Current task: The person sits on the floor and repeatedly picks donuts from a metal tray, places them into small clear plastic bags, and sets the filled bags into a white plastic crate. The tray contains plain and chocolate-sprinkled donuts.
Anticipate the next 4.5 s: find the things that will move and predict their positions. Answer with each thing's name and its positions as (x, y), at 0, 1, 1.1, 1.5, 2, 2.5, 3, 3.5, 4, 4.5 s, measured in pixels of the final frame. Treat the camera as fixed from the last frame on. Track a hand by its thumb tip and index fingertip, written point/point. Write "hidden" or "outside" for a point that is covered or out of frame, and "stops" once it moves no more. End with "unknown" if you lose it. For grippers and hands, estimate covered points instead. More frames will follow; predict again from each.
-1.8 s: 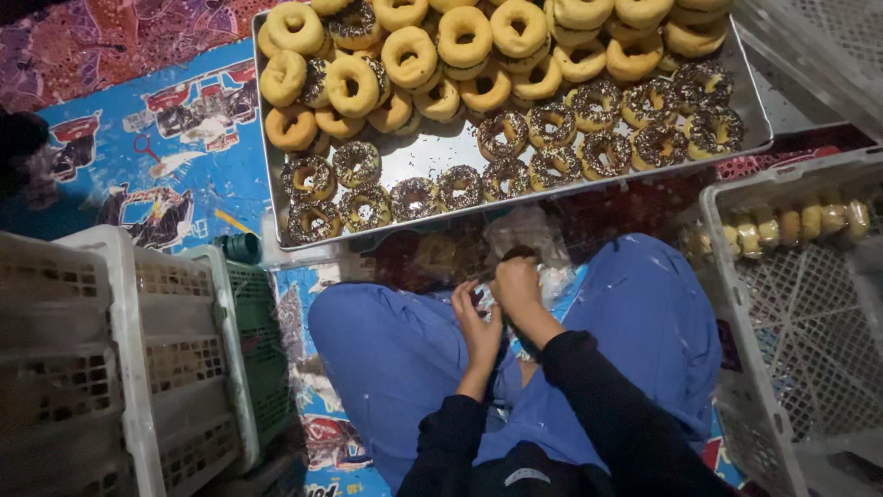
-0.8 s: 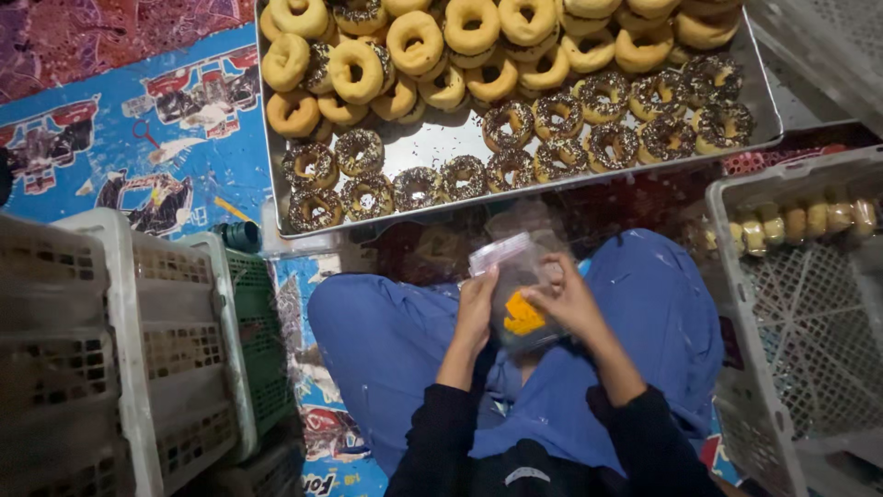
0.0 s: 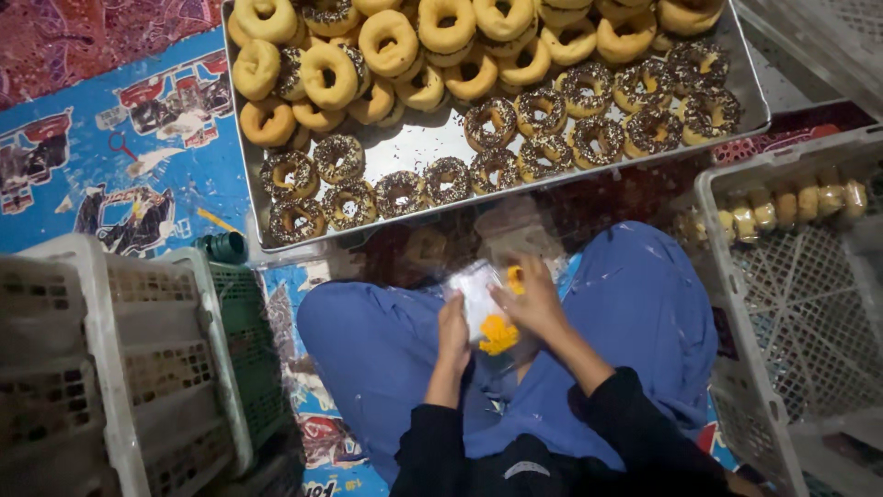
stack of clear bags with yellow logo: (491, 315) (450, 300) (425, 317) (415, 309) (419, 309) (419, 303) (420, 308) (440, 301) (514, 262) (511, 260)
clear plastic packet with yellow logo: (516, 242) (516, 242) (516, 242) (507, 237) (511, 247) (511, 252) (506, 259) (519, 251) hidden hidden
left hand: (459, 296)/(474, 294) (411, 282)/(424, 273) (388, 291)/(403, 283) (378, 291)/(393, 281) (379, 288)/(397, 277) (379, 286)/(397, 276) (380, 285)/(396, 275) (410, 285)/(424, 282) (499, 277)/(476, 270) (518, 284)/(491, 268)
right hand: (497, 292)/(505, 272) (490, 276)/(508, 264) (495, 273)/(501, 271) (505, 262)/(506, 264) (531, 248)/(541, 241) (530, 250)/(529, 237) (511, 252)/(514, 231) (528, 257)/(522, 246) (546, 245)/(544, 234) (525, 257)/(518, 244)

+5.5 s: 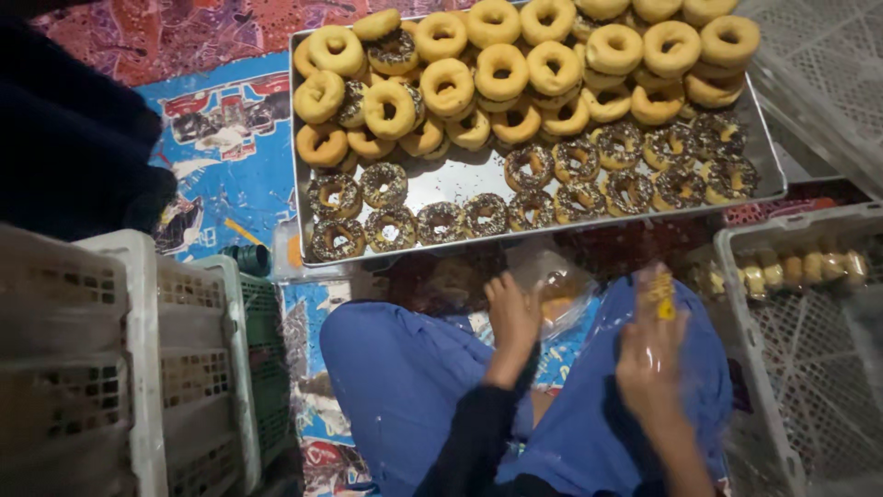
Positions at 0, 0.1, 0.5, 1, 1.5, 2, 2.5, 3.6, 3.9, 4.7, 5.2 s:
chocolate-sprinkled donut: (384, 184) (384, 184) (378, 177) (439, 314) (456, 342) (500, 428) (436, 357) (449, 291) hidden hidden hidden
chocolate-sprinkled donut: (390, 231) (390, 231) (390, 231) (390, 231) (390, 231) (390, 231) (390, 231) (390, 231) (390, 231) (384, 222) (414, 318)
clear plastic bag with yellow logo: (660, 306) (589, 309) (318, 313) (366, 301) (429, 324) (500, 433) (436, 357) (449, 291) hidden hidden hidden
clear plastic bag with yellow logo: hidden hidden hidden hidden hidden hidden hidden hidden hidden (308, 320) (363, 305)
left hand: (535, 290)/(500, 274) (520, 300)/(494, 273) (280, 319)/(292, 312) (329, 299)/(345, 282) (403, 307)/(395, 285) (479, 391)/(483, 391) (412, 380)/(378, 346) (420, 299)/(413, 305) (452, 293)/(436, 287) (278, 327)/(287, 316) (338, 309)/(350, 283)
right hand: (621, 320)/(633, 276) (558, 337)/(559, 297) (368, 192)/(396, 140) (440, 339)/(496, 227) (471, 371)/(459, 355) (496, 416)/(479, 393) (475, 370)/(474, 286) (522, 284)/(524, 269) (522, 288)/(520, 283) (404, 235)/(368, 177) (419, 337)/(457, 230)

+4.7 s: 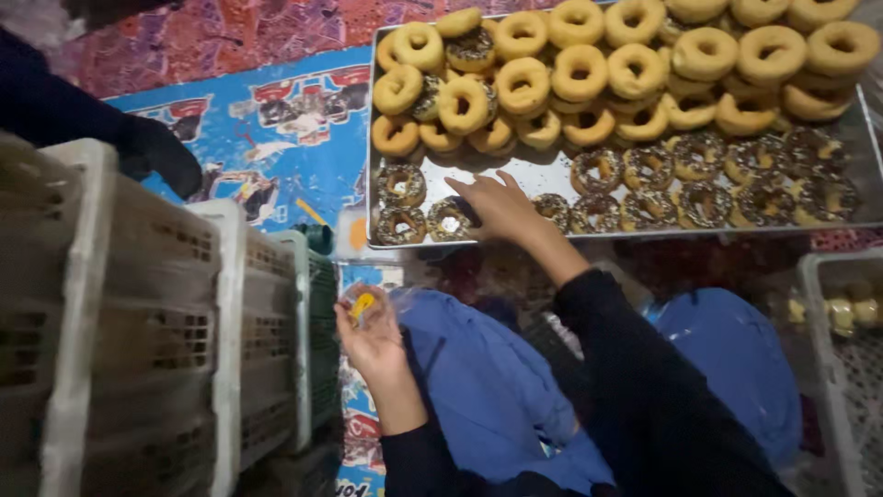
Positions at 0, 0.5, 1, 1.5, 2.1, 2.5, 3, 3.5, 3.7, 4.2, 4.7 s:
chocolate-sprinkled donut: hidden hidden (515, 293) (515, 293) (515, 293) (515, 293) (515, 293) (515, 293) (528, 297) (554, 306) (781, 454)
chocolate-sprinkled donut: (451, 220) (478, 311) (496, 355) (536, 422) (522, 415) (485, 339) (485, 404) (442, 384) (497, 327) (529, 299) (694, 472)
bagged donut: hidden hidden hidden hidden hidden hidden hidden hidden hidden (526, 319) (766, 438)
clear plastic bag with yellow logo: hidden hidden (515, 293) (515, 293) (515, 293) (515, 293) (515, 293) (515, 293) (533, 296) (572, 305) outside
clear plastic bag with yellow logo: (367, 305) (422, 297) (468, 340) (542, 431) (526, 423) (489, 343) (488, 400) (445, 387) (500, 329) (536, 298) (721, 474)
left hand: (341, 308)/(349, 299) (398, 298)/(413, 274) (461, 321)/(452, 298) (519, 387)/(517, 391) (513, 391)/(514, 393) (477, 369)/(466, 334) (473, 345)/(474, 351) (434, 384)/(426, 393) (474, 333)/(460, 330) (520, 289)/(492, 292) outside/(703, 382)
right hand: (469, 234)/(443, 175) (482, 329)/(533, 229) (498, 361)/(491, 342) (535, 398)/(521, 378) (539, 390)/(532, 368) (563, 355)/(579, 281) (499, 359)/(489, 350) (468, 394)/(471, 388) (495, 336)/(508, 326) (529, 300)/(529, 293) (697, 481)/(746, 413)

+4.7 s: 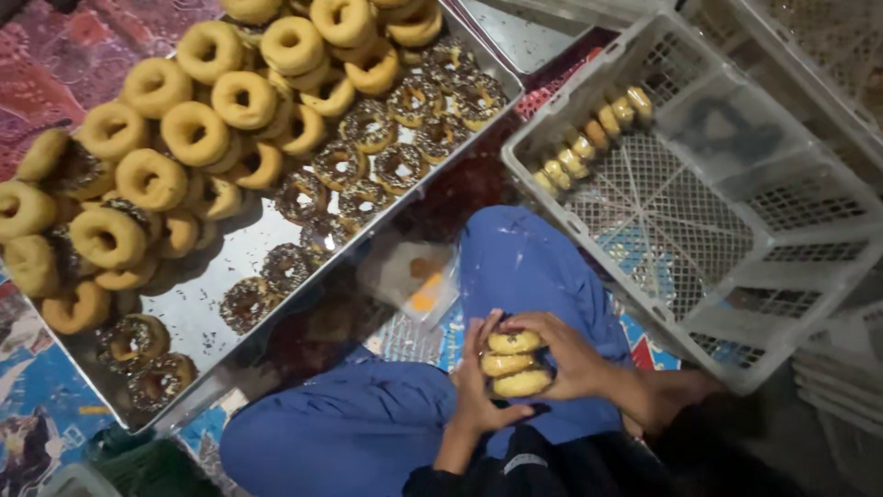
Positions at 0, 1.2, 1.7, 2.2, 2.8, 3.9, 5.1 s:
stack of clear bags with yellow logo: (417, 280) (417, 280) (404, 300) (393, 306) (356, 309) stops
chocolate-sprinkled donut: (509, 363) (578, 211) stops
chocolate-sprinkled donut: (138, 340) (138, 340) (138, 340) (138, 340) (138, 340) (125, 395) (281, 478)
clear plastic bag with yellow logo: hidden hidden hidden hidden hidden (150, 486) (269, 462)
left hand: (534, 407)/(471, 316) (400, 358)/(393, 348) (413, 315)/(383, 315) (433, 343)/(409, 323) (396, 323)/(394, 305) outside/(130, 488) (237, 449)/(229, 427)
right hand: (516, 396)/(505, 321) (447, 270)/(452, 264) (431, 282)/(437, 278) (394, 288)/(388, 275) (419, 318)/(407, 306) (130, 420)/(92, 352) (275, 482)/(244, 482)

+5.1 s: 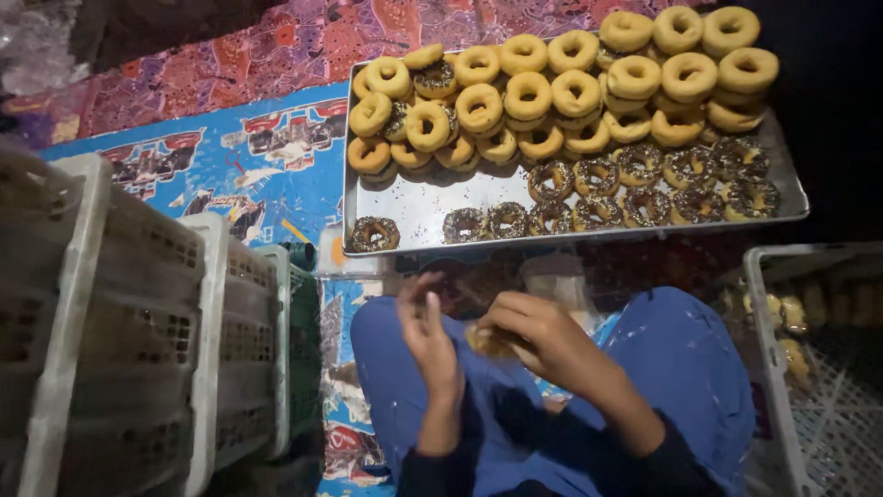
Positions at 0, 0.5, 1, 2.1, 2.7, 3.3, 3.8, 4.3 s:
chocolate-sprinkled donut: (493, 338) (515, 386) (435, 329) (448, 331) (476, 285) stops
chocolate-sprinkled donut: (374, 235) (374, 235) (374, 235) (374, 235) (374, 235) (374, 235) (399, 259) (429, 285)
clear plastic bag with yellow logo: (455, 329) (516, 387) (435, 328) (447, 333) (476, 285) stops
clear plastic bag with yellow logo: hidden hidden hidden hidden hidden (340, 307) (363, 289) (390, 293)
left hand: (444, 302)/(442, 285) (500, 348)/(504, 340) (416, 319)/(414, 292) (426, 333)/(421, 342) (535, 290)/(517, 282) (320, 307)/(334, 294) (329, 300)/(353, 277) (362, 292)/(374, 268)
right hand: (496, 336)/(485, 318) (511, 339)/(490, 315) (584, 302)/(594, 259) (522, 328)/(522, 327) (565, 309)/(559, 293) (413, 258)/(400, 240) (410, 286)/(416, 183) (441, 317)/(457, 240)

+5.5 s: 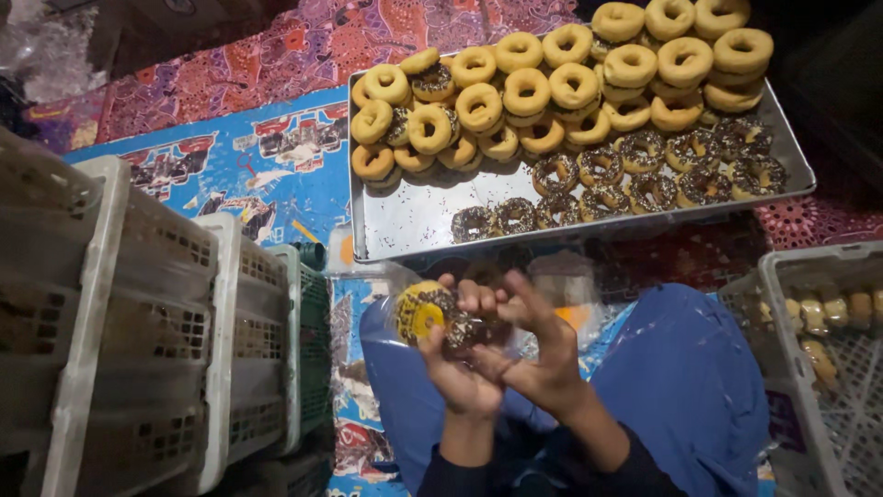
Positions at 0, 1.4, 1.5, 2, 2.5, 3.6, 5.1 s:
chocolate-sprinkled donut: (430, 316) (500, 394) (504, 394) (434, 329) (472, 381) (539, 407) (439, 370)
clear plastic bag with yellow logo: (425, 316) (502, 394) (505, 394) (435, 327) (473, 376) (539, 413) (441, 370)
left hand: (432, 330)/(447, 282) (485, 357)/(497, 358) (486, 364)/(493, 368) (410, 324)/(418, 307) (445, 330)/(453, 326) (530, 401)/(546, 382) (420, 364)/(418, 371)
right hand: (479, 358)/(513, 295) (499, 370)/(492, 345) (495, 370)/(488, 347) (609, 307)/(618, 281) (475, 350)/(473, 311) (604, 363)/(589, 362) (476, 370)/(476, 371)

